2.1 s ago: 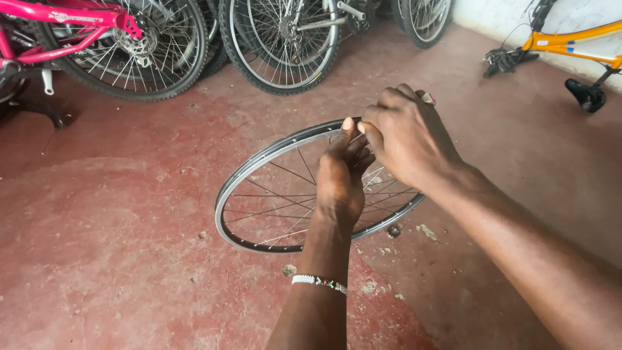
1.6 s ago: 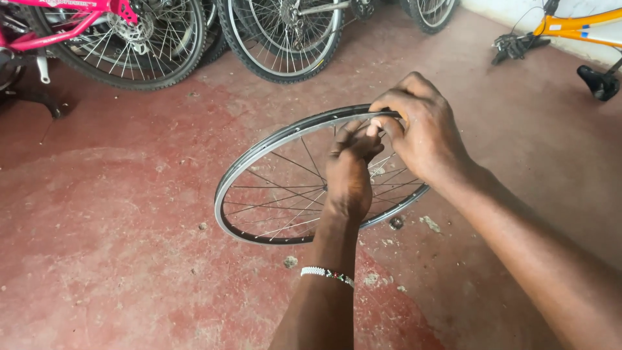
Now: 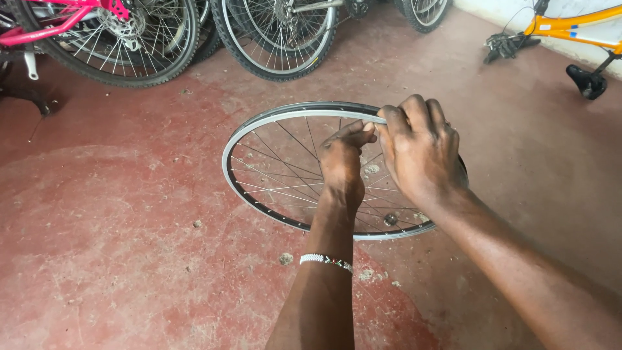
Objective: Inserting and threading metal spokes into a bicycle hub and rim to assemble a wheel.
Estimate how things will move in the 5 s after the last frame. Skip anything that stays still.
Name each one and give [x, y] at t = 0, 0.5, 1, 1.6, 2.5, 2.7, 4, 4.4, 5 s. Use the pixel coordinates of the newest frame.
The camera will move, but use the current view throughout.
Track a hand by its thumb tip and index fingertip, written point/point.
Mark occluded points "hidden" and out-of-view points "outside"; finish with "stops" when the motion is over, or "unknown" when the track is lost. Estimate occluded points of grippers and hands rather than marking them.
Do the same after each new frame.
left hand: [375, 128]/[370, 121] [365, 131]/[361, 125] [366, 128]/[362, 118] [379, 129]/[376, 118] [362, 128]/[363, 121] [365, 130]/[367, 122] [364, 133]/[361, 124] [363, 133]/[362, 121] [359, 130]/[359, 118]
right hand: [383, 125]/[385, 117] [376, 127]/[377, 118] [375, 123]/[375, 113] [376, 125]/[378, 115] [370, 127]/[372, 114] [374, 126]/[374, 114] [374, 126]/[374, 117] [371, 124]/[373, 115] [365, 122]/[367, 113]

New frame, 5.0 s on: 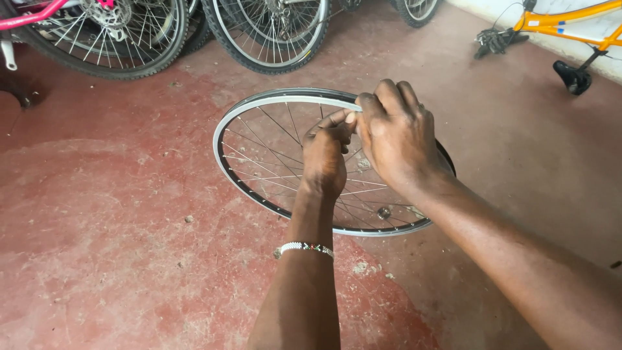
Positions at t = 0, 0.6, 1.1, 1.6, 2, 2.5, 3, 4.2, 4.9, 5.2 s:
spoked bicycle wheel without tire: [334, 163] [339, 162] [341, 164] [343, 163] [343, 162] [340, 161] [341, 163] [349, 170] [352, 171] [354, 172]
left hand: [355, 121]/[355, 110] [365, 112]/[365, 106] [373, 113]/[372, 109] [374, 115]/[374, 112] [370, 117]/[366, 132] [370, 113]/[369, 108] [371, 117]/[371, 112] [375, 118]/[373, 117] [381, 114]/[366, 109] [373, 112]/[373, 109]
right hand: [362, 112]/[364, 103] [377, 112]/[385, 104] [379, 112]/[388, 106] [385, 113]/[393, 106] [383, 113]/[387, 100] [380, 111]/[379, 102] [384, 117]/[380, 101] [391, 119]/[379, 102] [387, 120]/[382, 102] [389, 122]/[385, 104]

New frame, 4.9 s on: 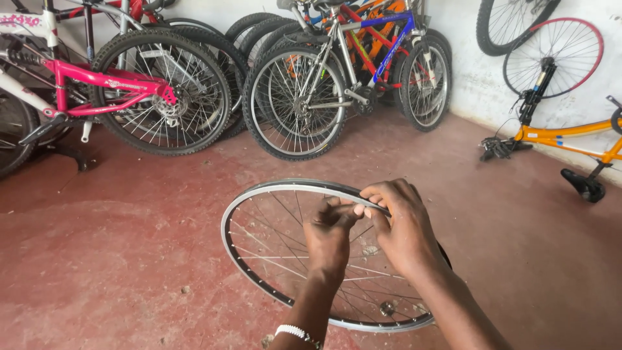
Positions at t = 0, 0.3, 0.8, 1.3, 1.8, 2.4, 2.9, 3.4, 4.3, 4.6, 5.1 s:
left hand: [364, 205]/[353, 200] [358, 203]/[360, 201] [368, 209]/[356, 199] [358, 203]/[366, 203] [366, 206]/[354, 199] [355, 203]/[359, 204] [358, 206]/[354, 199] [351, 202]/[359, 204] [364, 207]/[357, 202] [358, 203]/[358, 203] [372, 209]/[360, 200]

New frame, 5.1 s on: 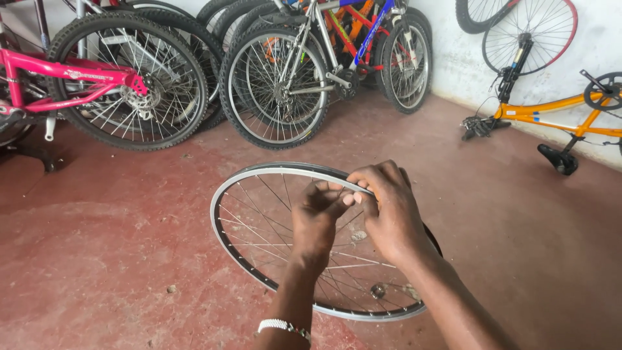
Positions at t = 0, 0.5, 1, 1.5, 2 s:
spoked bicycle wheel without tire: [327, 242] [326, 241] [327, 244] [333, 255] [343, 259]
left hand: [359, 194]/[346, 184] [340, 186]/[353, 192] [343, 187]/[348, 184] [342, 195]/[350, 196] [356, 192]/[357, 190]
right hand: [361, 194]/[352, 182] [358, 196]/[348, 182] [357, 197]/[347, 183] [356, 205]/[346, 191] [363, 203]/[368, 182]

